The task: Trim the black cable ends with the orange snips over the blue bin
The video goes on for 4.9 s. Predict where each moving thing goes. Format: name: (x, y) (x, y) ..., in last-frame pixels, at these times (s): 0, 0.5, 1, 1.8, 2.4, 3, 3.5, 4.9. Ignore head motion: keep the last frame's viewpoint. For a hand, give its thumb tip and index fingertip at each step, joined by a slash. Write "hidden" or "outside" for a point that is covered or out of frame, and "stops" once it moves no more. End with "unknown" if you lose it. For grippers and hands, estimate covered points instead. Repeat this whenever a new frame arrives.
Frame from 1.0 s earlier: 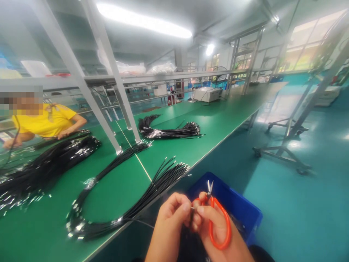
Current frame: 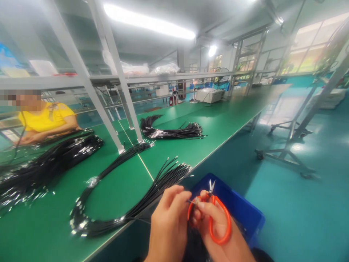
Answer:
orange-handled snips: (213, 208) (212, 206) (212, 209) (211, 209) (210, 216) (207, 221) (201, 229) (204, 227)
left hand: (187, 202)/(191, 196) (190, 209)/(194, 211) (193, 210)/(194, 217) (192, 211)/(192, 219) (192, 212)/(193, 218) (190, 209)/(191, 217) (190, 207)/(189, 209) (189, 206)/(191, 210)
right hand: (200, 200)/(203, 195) (198, 198)/(199, 196) (195, 198)/(198, 196) (193, 198)/(198, 195) (195, 200)/(197, 200) (201, 209)/(196, 212) (182, 225)/(187, 235) (188, 224)/(195, 235)

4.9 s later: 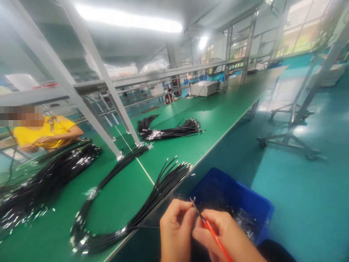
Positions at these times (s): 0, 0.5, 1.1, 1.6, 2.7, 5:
orange-handled snips: (210, 229) (217, 208) (215, 215) (204, 231) (216, 215) hidden
black cable with stripped end: (147, 227) (150, 230) (145, 231) (144, 229) (148, 229) (140, 230)
left hand: (192, 208)/(195, 212) (197, 212)/(198, 220) (190, 209)/(188, 215) (193, 210)/(191, 213) (198, 212)/(196, 220) (190, 215)/(189, 221)
right hand: (192, 228)/(201, 239) (199, 197)/(205, 191) (195, 213)/(200, 206) (181, 228)/(193, 242) (198, 204)/(204, 195) unknown

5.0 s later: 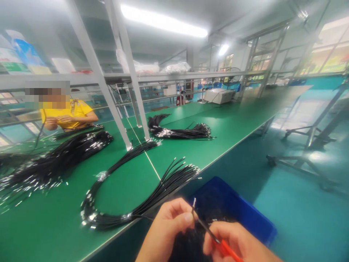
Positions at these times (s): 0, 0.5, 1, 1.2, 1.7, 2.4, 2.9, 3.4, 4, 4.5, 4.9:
orange-handled snips: hidden hidden (239, 219) (233, 221) (225, 229) (215, 233) (216, 230) (245, 219) (243, 213) (244, 214) (250, 222)
black cable with stripped end: (146, 218) (151, 218) (153, 217) (156, 217) (155, 218) (144, 218) (144, 217) (160, 222) (177, 222) (177, 222) hidden
black cable with stripped end: hidden hidden hidden hidden hidden hidden hidden hidden hidden (182, 186) (158, 217)
left hand: (196, 214)/(193, 220) (203, 215)/(198, 221) (201, 214)/(200, 223) (204, 212)/(205, 226) (204, 212)/(208, 226) (196, 213)/(189, 215) (197, 214)/(190, 217) (210, 222)/(210, 227) (147, 195)/(150, 200) (174, 184)/(176, 179) (210, 215)/(209, 223)

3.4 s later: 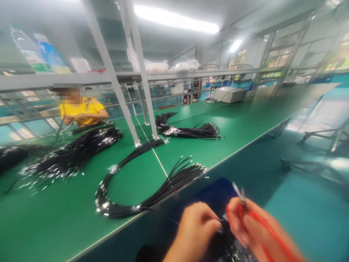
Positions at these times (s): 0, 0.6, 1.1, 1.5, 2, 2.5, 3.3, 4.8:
orange-handled snips: (254, 221) (252, 215) (253, 215) (259, 224) (254, 226) (239, 224) (242, 220) (225, 222)
black cable with stripped end: (166, 216) (183, 218) (183, 218) hidden hidden hidden hidden hidden
black cable with stripped end: hidden hidden (189, 183) (165, 211) (166, 216) (167, 213) (163, 212) (162, 211)
left hand: (216, 221)/(216, 226) (154, 190)/(156, 195) (181, 181)/(182, 176) (217, 214)/(215, 222) (216, 221)/(210, 231) (221, 211)/(214, 213) (208, 202)/(209, 203) (214, 210)/(209, 213)
right hand: (240, 214)/(229, 213) (238, 204)/(232, 199) (233, 200)/(232, 198) (232, 206)/(239, 202) (229, 204)/(238, 203) (219, 207)/(223, 207) (226, 207)/(226, 202) (216, 204)/(216, 203)

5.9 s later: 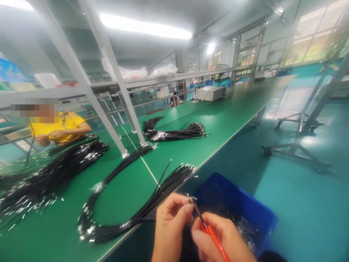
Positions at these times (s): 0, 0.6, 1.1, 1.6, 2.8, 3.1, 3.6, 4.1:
orange-handled snips: (209, 230) (209, 228) (212, 232) (214, 232) (224, 217) (229, 215) stops
black cable with stripped end: (146, 220) (149, 220) (150, 220) (152, 220) (155, 223) (155, 222) (162, 222) (161, 221)
left hand: (193, 204)/(190, 206) (197, 206)/(196, 210) (195, 204)/(194, 209) (195, 204)/(196, 208) (203, 212)/(198, 216) (202, 214)/(201, 219) (204, 211)/(211, 224) (201, 210)/(210, 221)
right hand: (189, 230)/(196, 238) (188, 225)/(195, 231) (191, 230)/(200, 240) (198, 233)/(207, 239) (206, 206)/(210, 202) (209, 205)/(213, 202) (208, 202)/(216, 198) (207, 203)/(216, 197)

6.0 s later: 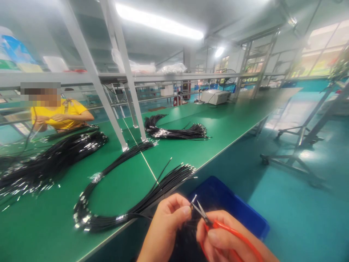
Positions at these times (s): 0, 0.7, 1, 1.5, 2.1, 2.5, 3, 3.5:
orange-handled snips: (214, 227) (213, 232) (219, 232) (217, 227) (224, 228) (238, 215) (241, 213) (271, 211)
black cable with stripped end: (144, 215) (145, 215) (144, 216) (145, 216) (141, 216) (154, 218) (176, 220) (176, 220)
left hand: (194, 206)/(190, 210) (193, 209)/(189, 212) (194, 207)/(190, 208) (197, 210)/(192, 212) (190, 208)/(185, 210) (202, 213)/(205, 217) (154, 194)/(156, 197) (154, 190)/(155, 190)
right hand: (209, 233)/(202, 236) (197, 241)/(202, 244) (213, 240)/(202, 240) (207, 230)/(201, 240) (214, 231)/(208, 231) (218, 207)/(215, 207) (221, 204)/(220, 201) (253, 185)/(249, 187)

